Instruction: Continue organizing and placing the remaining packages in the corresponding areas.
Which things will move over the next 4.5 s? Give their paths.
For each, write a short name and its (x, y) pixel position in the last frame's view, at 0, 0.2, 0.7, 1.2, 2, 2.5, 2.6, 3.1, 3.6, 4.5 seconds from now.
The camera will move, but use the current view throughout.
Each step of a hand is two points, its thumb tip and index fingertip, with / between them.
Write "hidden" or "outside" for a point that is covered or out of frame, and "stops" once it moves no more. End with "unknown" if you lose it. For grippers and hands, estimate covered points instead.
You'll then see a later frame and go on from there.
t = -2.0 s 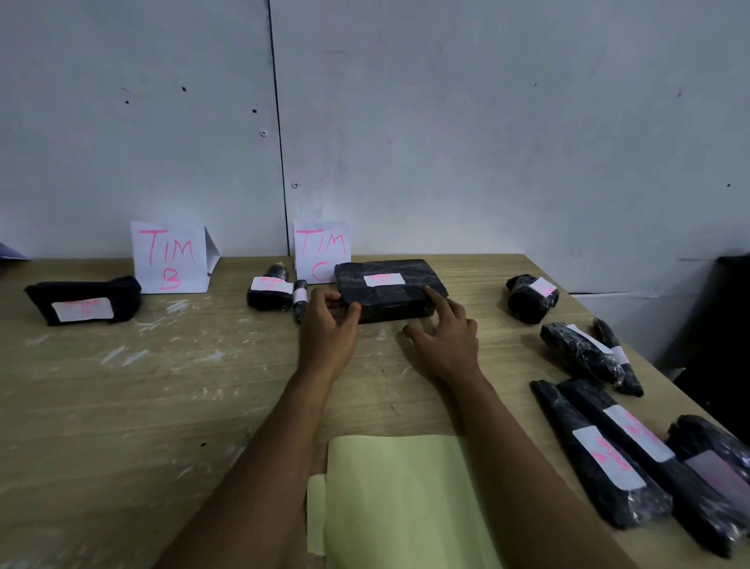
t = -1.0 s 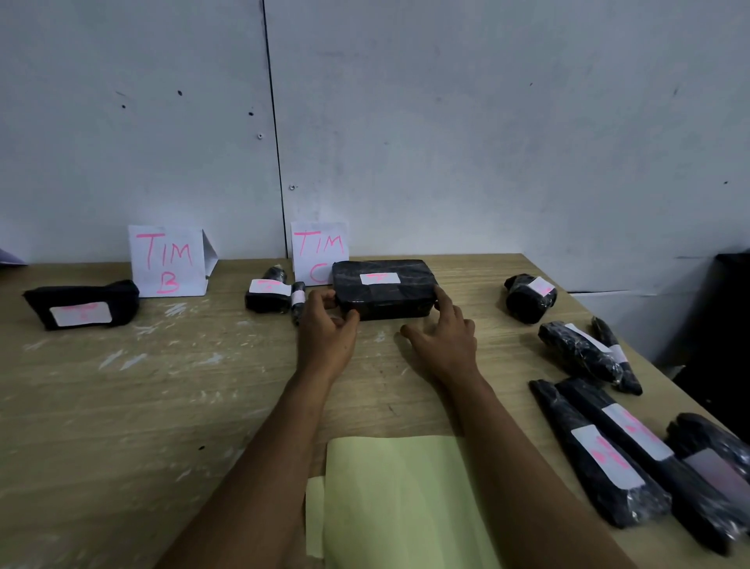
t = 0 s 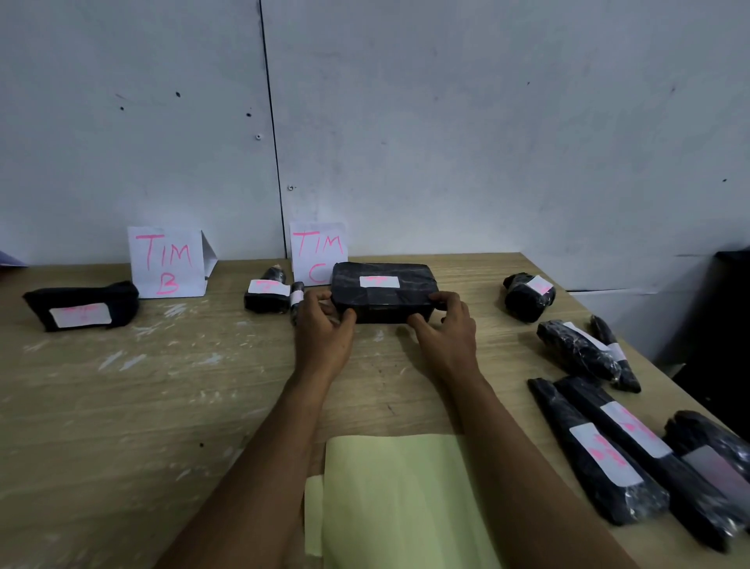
tapered black wrapped package: (600, 455) (600, 455) (600, 455) (600, 455) (600, 455) (579, 440) (582, 440) (535, 424) (500, 411) (399, 384)
left hand: (350, 307)/(335, 295) (349, 307)/(333, 294) (345, 313)/(344, 304) (426, 385)/(430, 384) (475, 415)/(487, 401) (488, 450)/(490, 437) (486, 450)/(491, 437) (501, 474)/(490, 427) (473, 456)/(466, 441) (394, 457)/(414, 451)
right hand: (412, 313)/(431, 295) (412, 314)/(430, 294) (415, 310)/(445, 287) (438, 321)/(442, 320) (514, 417)/(505, 412) (573, 457)/(581, 442) (582, 461)/(598, 441) (569, 472)/(575, 411) (528, 445)/(542, 420) (449, 387)/(433, 374)

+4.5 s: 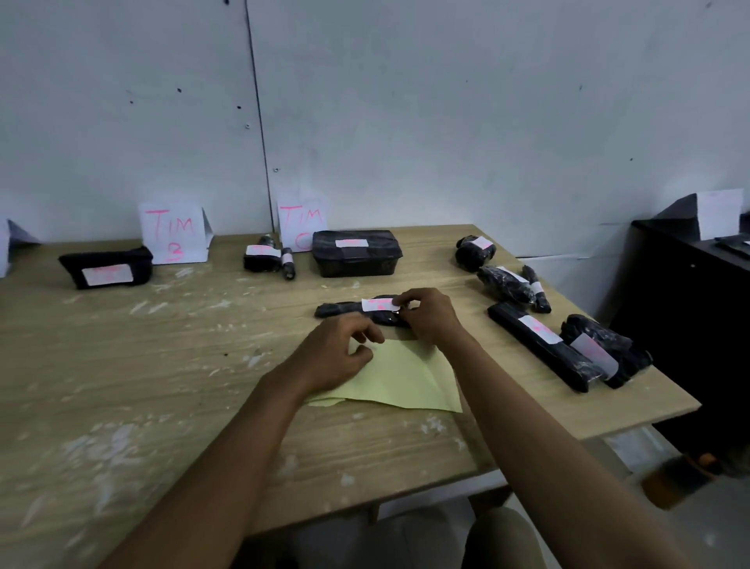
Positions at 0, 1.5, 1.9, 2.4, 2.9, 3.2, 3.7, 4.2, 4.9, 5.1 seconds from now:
tapered black wrapped package: (369, 310) (151, 308) (129, 307) (123, 305) (118, 304) (115, 303) (104, 293) stops
left hand: (366, 350)/(380, 345) (111, 325)/(66, 309) (113, 319)/(57, 305) (113, 317)/(61, 299) (108, 315)/(63, 300) (106, 320)/(75, 308) (199, 333)/(204, 324) (335, 312)/(337, 317) (467, 362)/(471, 352) (461, 362)/(468, 355)
right hand: (407, 311)/(395, 304) (145, 302)/(156, 290) (132, 294)/(142, 286) (126, 309)/(136, 287) (121, 312)/(129, 286) (133, 326)/(145, 301) (210, 323)/(206, 316) (381, 331)/(374, 326) (503, 350)/(530, 326) (502, 352)/(529, 336)

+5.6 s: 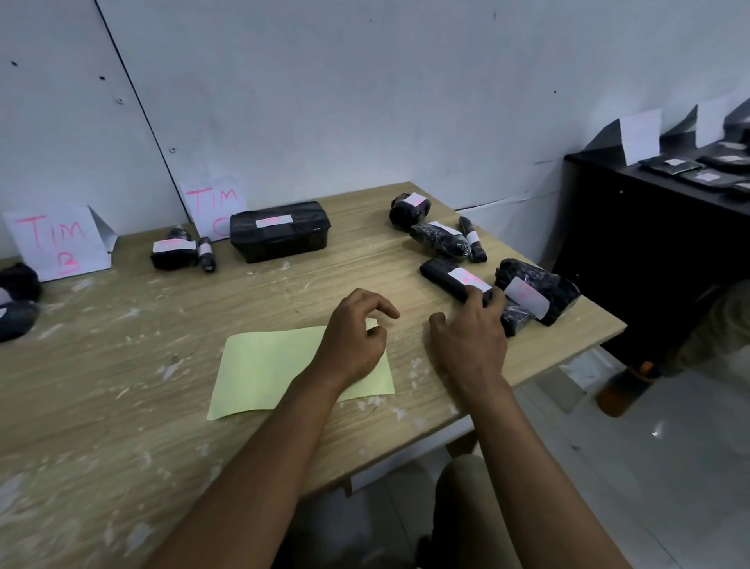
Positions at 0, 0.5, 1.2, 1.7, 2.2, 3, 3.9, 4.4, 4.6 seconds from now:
long flat black wrapped package: (473, 290) (411, 297) (410, 298) (413, 297) (351, 282) (236, 309) (79, 374) outside outside
yellow paper sheet: (298, 368) (298, 368) (338, 350) (351, 346) (344, 343) (365, 328) (322, 317) stops
left hand: (374, 330)/(398, 319) (389, 325)/(396, 329) (349, 305)/(361, 292) (383, 305)/(371, 269) (324, 298)/(311, 275) (205, 339)/(192, 312) (34, 402)/(9, 364) outside outside
right hand: (440, 313)/(466, 292) (428, 314)/(429, 279) (397, 338)/(414, 279) (400, 336)/(416, 285) (396, 333)/(393, 315) (288, 359)/(267, 351) (139, 370)/(134, 341) outside (16, 400)/(3, 368)

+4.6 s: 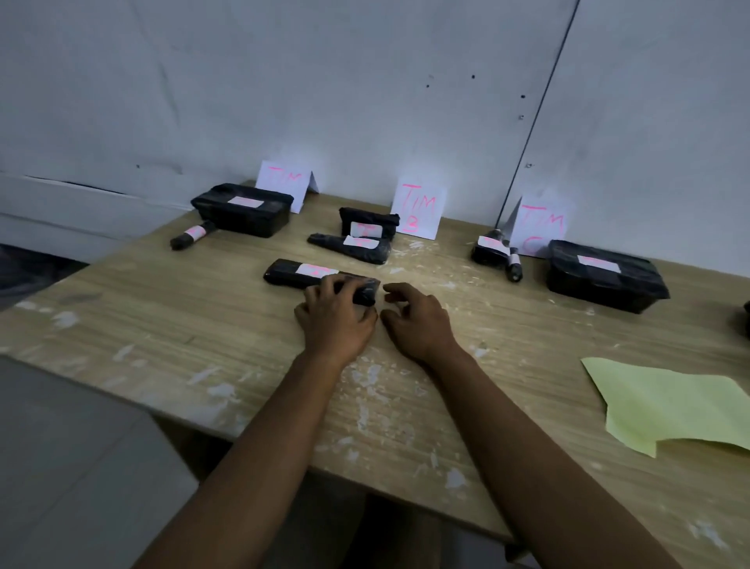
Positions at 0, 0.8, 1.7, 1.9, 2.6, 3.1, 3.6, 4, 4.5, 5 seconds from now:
long flat black wrapped package: (320, 278) (242, 244) (234, 234) (236, 234) (237, 249) (205, 260) (190, 256) (185, 250) (180, 249) (186, 256)
left hand: (372, 306)/(362, 279) (295, 279)/(282, 256) (293, 274)/(278, 246) (292, 275)/(279, 245) (290, 274)/(270, 266) (223, 289)/(209, 274) (237, 290)/(201, 275) (236, 278)/(178, 260) (243, 285)/(193, 262) (419, 311)/(421, 300)
right hand: (383, 312)/(382, 286) (330, 298)/(333, 286) (314, 292)/(318, 279) (314, 292)/(319, 279) (318, 290)/(321, 281) (323, 293)/(322, 288) (323, 293)/(321, 289) (321, 292)/(322, 286) (318, 293)/(319, 288) (450, 315)/(437, 310)

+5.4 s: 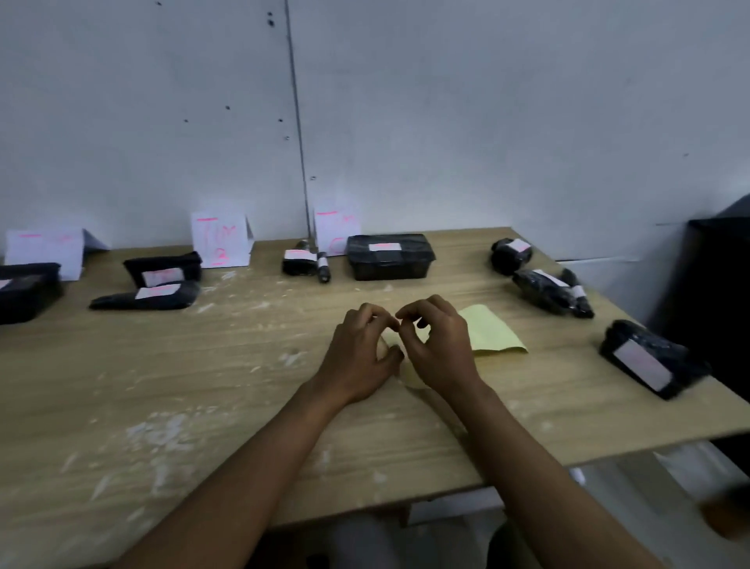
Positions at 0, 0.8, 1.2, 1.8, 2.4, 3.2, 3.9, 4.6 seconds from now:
small lumpy black wrapped package: (543, 290) (547, 286) (540, 286) (499, 284) (438, 287) (382, 302) (273, 306) (246, 271)
left hand: (399, 349)/(397, 325) (465, 337)/(459, 330) (464, 337)/(460, 328) (468, 340)/(471, 331) (450, 314)/(446, 308) (374, 312)/(367, 289) (259, 318)/(251, 294) (232, 291)/(214, 272)
right hand: (404, 321)/(400, 319) (539, 306)/(580, 281) (538, 307)/(564, 290) (520, 289)/(515, 279) (462, 298)/(451, 283) (400, 301)/(397, 283) (283, 313)/(293, 292) (259, 287)/(260, 262)

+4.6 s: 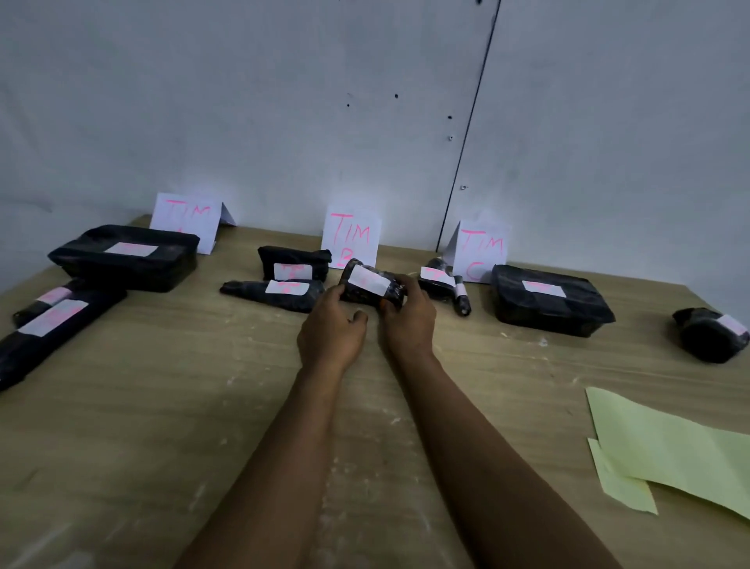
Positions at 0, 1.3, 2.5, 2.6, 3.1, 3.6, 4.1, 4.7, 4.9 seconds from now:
small lumpy black wrapped package: (373, 285) (359, 265) (354, 265) (355, 265) (356, 268) (357, 272) stops
left hand: (360, 307)/(342, 280) (359, 308)/(349, 291) (359, 308)/(352, 297) (359, 308)/(352, 297) (357, 308)/(352, 298) (358, 307)/(354, 297) (359, 308)/(354, 299) (358, 306)/(353, 298) (361, 309)/(359, 300)
right hand: (385, 307)/(391, 278) (362, 293)/(379, 260) (368, 281)/(379, 283) (369, 282)/(381, 277) (368, 293)/(376, 274) (361, 291)/(374, 264) (362, 291)/(374, 262) (359, 290)/(387, 259) (379, 293)/(389, 279)

